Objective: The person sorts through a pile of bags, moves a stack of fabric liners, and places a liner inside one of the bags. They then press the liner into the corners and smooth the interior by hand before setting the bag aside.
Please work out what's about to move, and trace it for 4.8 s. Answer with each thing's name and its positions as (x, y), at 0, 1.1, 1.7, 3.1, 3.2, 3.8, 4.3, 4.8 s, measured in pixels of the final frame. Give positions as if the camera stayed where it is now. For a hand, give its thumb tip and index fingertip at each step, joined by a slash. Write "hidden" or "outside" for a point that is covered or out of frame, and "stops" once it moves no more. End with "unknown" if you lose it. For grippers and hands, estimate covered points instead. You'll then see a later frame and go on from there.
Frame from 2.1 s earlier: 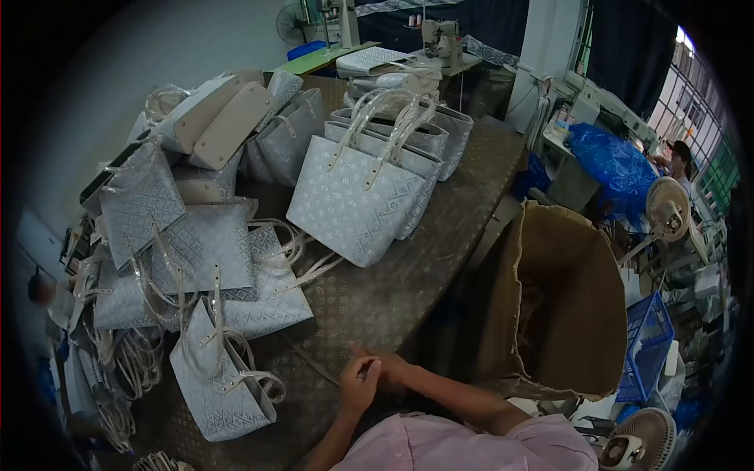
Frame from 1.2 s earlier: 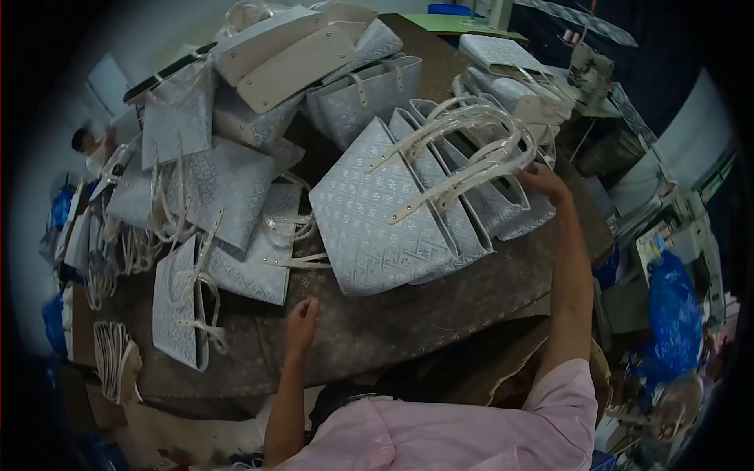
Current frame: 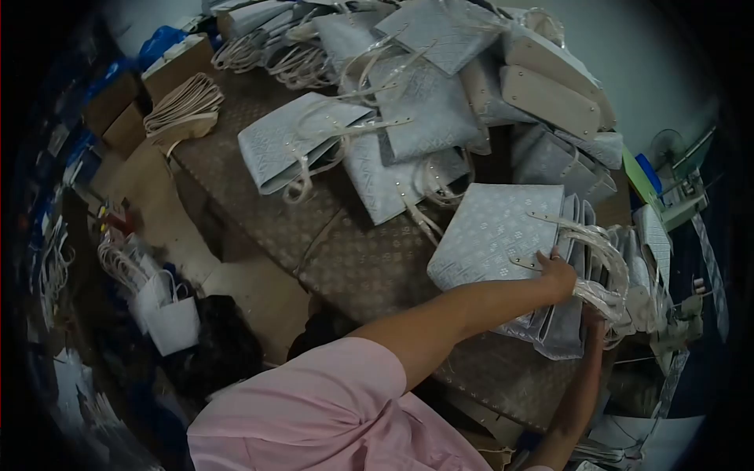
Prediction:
silver patterned tote bag: (603, 288) hidden (365, 210) (435, 266) (449, 263) (508, 282) (477, 293) (477, 293)
silver patterned tote bag: (571, 300) (342, 277) (300, 226) (355, 246) (361, 248) (410, 267) stops
silver patterned tote bag: (536, 300) (312, 276) (244, 186) (275, 207) (278, 212) (284, 204) (283, 212) (294, 203)
silver patterned tote bag: (495, 235) (301, 193) (253, 151) (278, 144) (282, 145) (276, 154) (278, 160) (279, 163)
left hand: (559, 287)/(559, 268) (258, 230)/(270, 166) (234, 143)/(240, 108) (247, 193)/(250, 149) (249, 196)/(251, 157) (244, 202)/(239, 169) (247, 210)/(236, 172) (241, 199)/(241, 179)
right hand: (585, 296)/(590, 284) (405, 362)/(431, 343) (319, 245)/(340, 229) (369, 278)/(417, 270) (387, 287)/(429, 269) (457, 329)/(483, 314) (331, 300)/(356, 286) (248, 264)/(266, 225)

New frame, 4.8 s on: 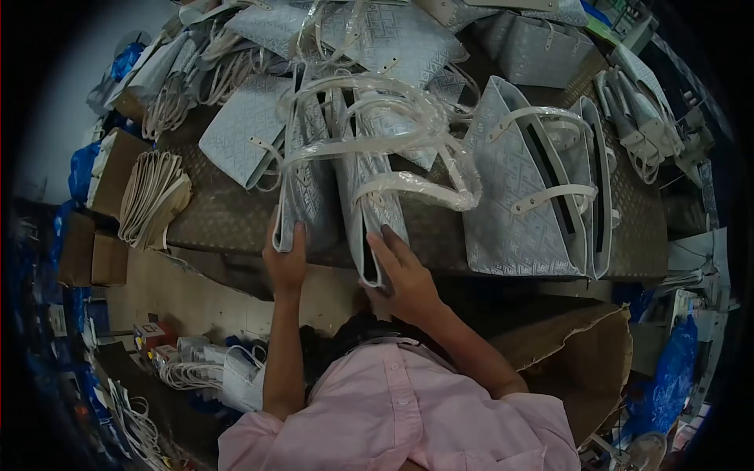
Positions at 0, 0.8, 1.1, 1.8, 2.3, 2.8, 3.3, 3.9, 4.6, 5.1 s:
silver patterned tote bag: (371, 194) (361, 243) stops
silver patterned tote bag: (300, 171) (326, 164) stops
stack of tan fabric liners: (153, 197) (153, 197) (153, 197) (153, 197) (148, 196) (139, 194) (131, 199) (123, 188) (101, 61) outside
left hand: (299, 229)/(283, 209) (287, 274)/(277, 258) (164, 286)/(162, 260) (124, 256)/(126, 251) (119, 241)/(130, 240) (112, 239)/(123, 230) (108, 234)/(113, 222) (117, 220)/(111, 220) (135, 208)/(133, 207) (193, 215)/(211, 188)
right hand: (367, 286)/(373, 234) (393, 325)/(393, 298) (293, 308)/(294, 290) (239, 267)/(243, 257) (238, 268)/(247, 262) (120, 219)/(123, 207) (113, 228)/(112, 220) (95, 193)/(95, 189) (74, 156)/(78, 137) unknown

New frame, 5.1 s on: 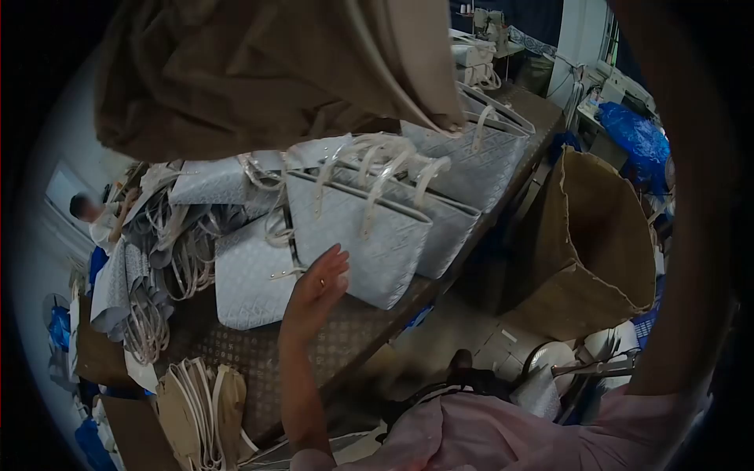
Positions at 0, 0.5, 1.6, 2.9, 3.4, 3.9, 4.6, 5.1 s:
silver patterned tote bag: (501, 118) (501, 118) (501, 118) (501, 118) (487, 105) (482, 106) (497, 98) (499, 101)
silver patterned tote bag: (477, 153) (477, 153) (477, 153) (477, 153) (463, 134) (458, 127) (466, 135) (466, 135)
stack of tan fabric liners: (283, 77) (389, 186) (371, 194) (384, 163) stops
tan fabric liner with white trim: hidden (351, 197) (298, 127) (481, 53) (502, 97) (501, 114) stops
left hand: (343, 278)/(338, 248) (314, 296)/(305, 293) (242, 91)/(230, 116) (507, 31)/(501, 19) (535, 134)/(518, 115) (523, 128)/(509, 114) (500, 72)/(490, 63) (447, 74)/(452, 88)
right hand: (283, 70)/(266, 41) (451, 218)/(418, 184) (461, 220)/(435, 203) (526, 38)/(516, 29) (514, 85)/(508, 80) (502, 105)/(491, 102) (505, 80)/(503, 83) (539, 104)/(534, 100)

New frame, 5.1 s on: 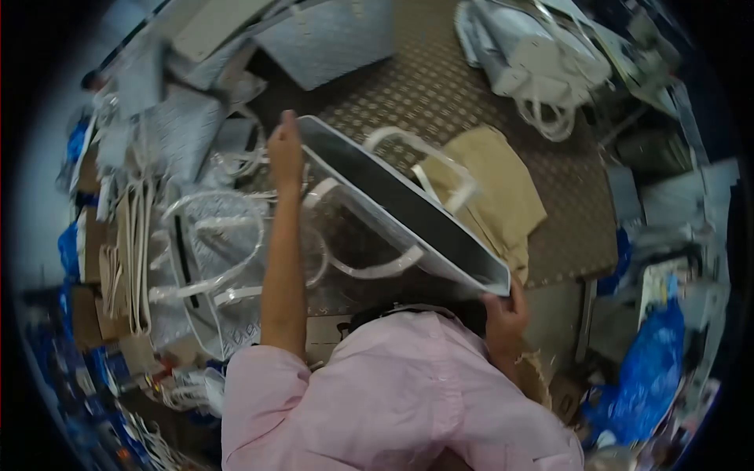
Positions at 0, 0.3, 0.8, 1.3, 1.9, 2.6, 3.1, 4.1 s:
silver patterned tote bag: (395, 218) (398, 229) (374, 236) (386, 224) (399, 225) (383, 245) (378, 243) (354, 265)
tan fabric liner with white trim: (489, 194) (489, 194) (492, 196) (499, 186) (522, 162) hidden outside (404, 176)
left hand: (288, 112)/(297, 141) (275, 136)/(286, 158) (264, 158)/(276, 173) (266, 151)/(281, 171) (287, 138)/(297, 161) (381, 220)/(386, 184) (375, 225)/(371, 196) (344, 212)/(329, 180)
right hand: (481, 295)/(500, 271) (489, 295)/(498, 284) (475, 257)/(478, 228) (495, 234)/(488, 215) (552, 165)/(553, 154) unknown

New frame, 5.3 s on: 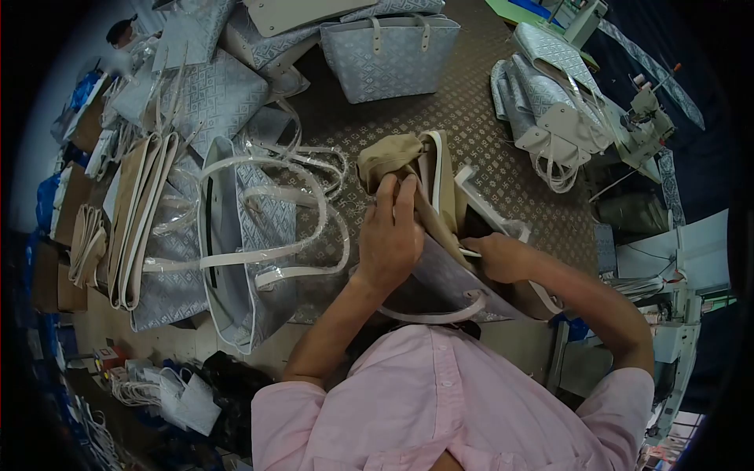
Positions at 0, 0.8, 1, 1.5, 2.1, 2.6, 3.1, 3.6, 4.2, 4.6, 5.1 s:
silver patterned tote bag: (454, 271) (450, 259) (458, 261) (498, 263) (469, 260) (480, 276) (478, 274) (494, 274) (507, 280) (511, 278) (517, 282)
tan fabric liner with white trim: (430, 194) (444, 237) (452, 244) (481, 258) (448, 256) (433, 260) (439, 249) (453, 249) (473, 264) (486, 271) (495, 277)
left hand: (416, 213)/(408, 195) (418, 214)/(406, 226) (440, 206)/(426, 220) (460, 240)/(450, 248) (410, 217)/(399, 183) (414, 242)/(408, 213) (422, 243)/(411, 214) (444, 241)/(428, 236) (441, 239)/(436, 236) (457, 251)/(455, 239) (454, 274)/(475, 248)
right hand: (487, 264)/(467, 247) (469, 280)/(455, 272) (478, 295)/(458, 278) (523, 280)/(508, 243) (500, 286)/(499, 282) (440, 272)/(434, 262) (443, 261)/(458, 256) (453, 267)/(468, 261) (477, 256)/(470, 229) (491, 260)/(481, 248) (490, 261)/(480, 236)

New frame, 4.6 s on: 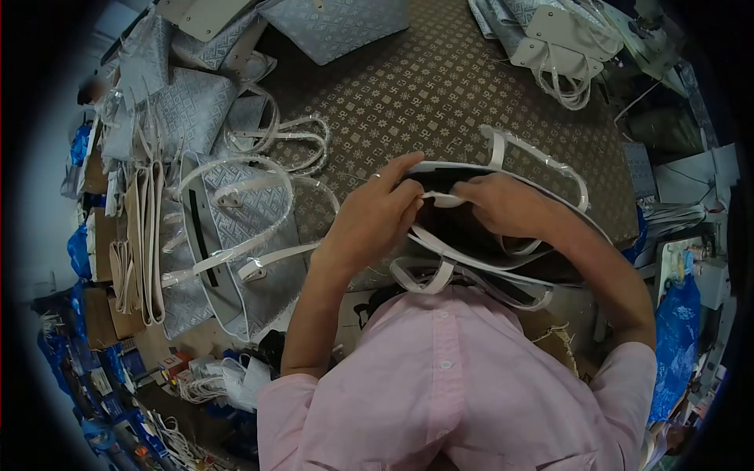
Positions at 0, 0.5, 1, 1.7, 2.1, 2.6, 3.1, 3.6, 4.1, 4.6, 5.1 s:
silver patterned tote bag: (501, 230) (508, 234) (515, 231) (477, 231) (468, 222) (454, 215) (436, 199) (426, 191) (430, 192) (455, 214) (474, 239)
tan fabric liner with white trim: (465, 224) (477, 232) (483, 230) (425, 209) (417, 212) (418, 204) (417, 202) (410, 205) (410, 211) (419, 214) (422, 242)
left hand: (420, 208)/(415, 193) (421, 235)/(438, 200) (427, 224)/(422, 213) (410, 213)/(393, 179) (407, 220)/(388, 185) (410, 223)/(390, 184) (409, 226)/(388, 184) (405, 221)/(389, 188) (397, 213)/(388, 190) (394, 203)/(395, 188) (402, 197)/(402, 185)
right hand: (475, 208)/(460, 196) (472, 210)/(450, 182) (474, 213)/(443, 182) (430, 223)/(422, 177) (418, 219)/(411, 188) (416, 217)/(409, 186) (413, 216)/(418, 186) (409, 220)/(408, 190) (409, 232)/(405, 196) (424, 195)/(421, 187) (415, 204)/(427, 202)

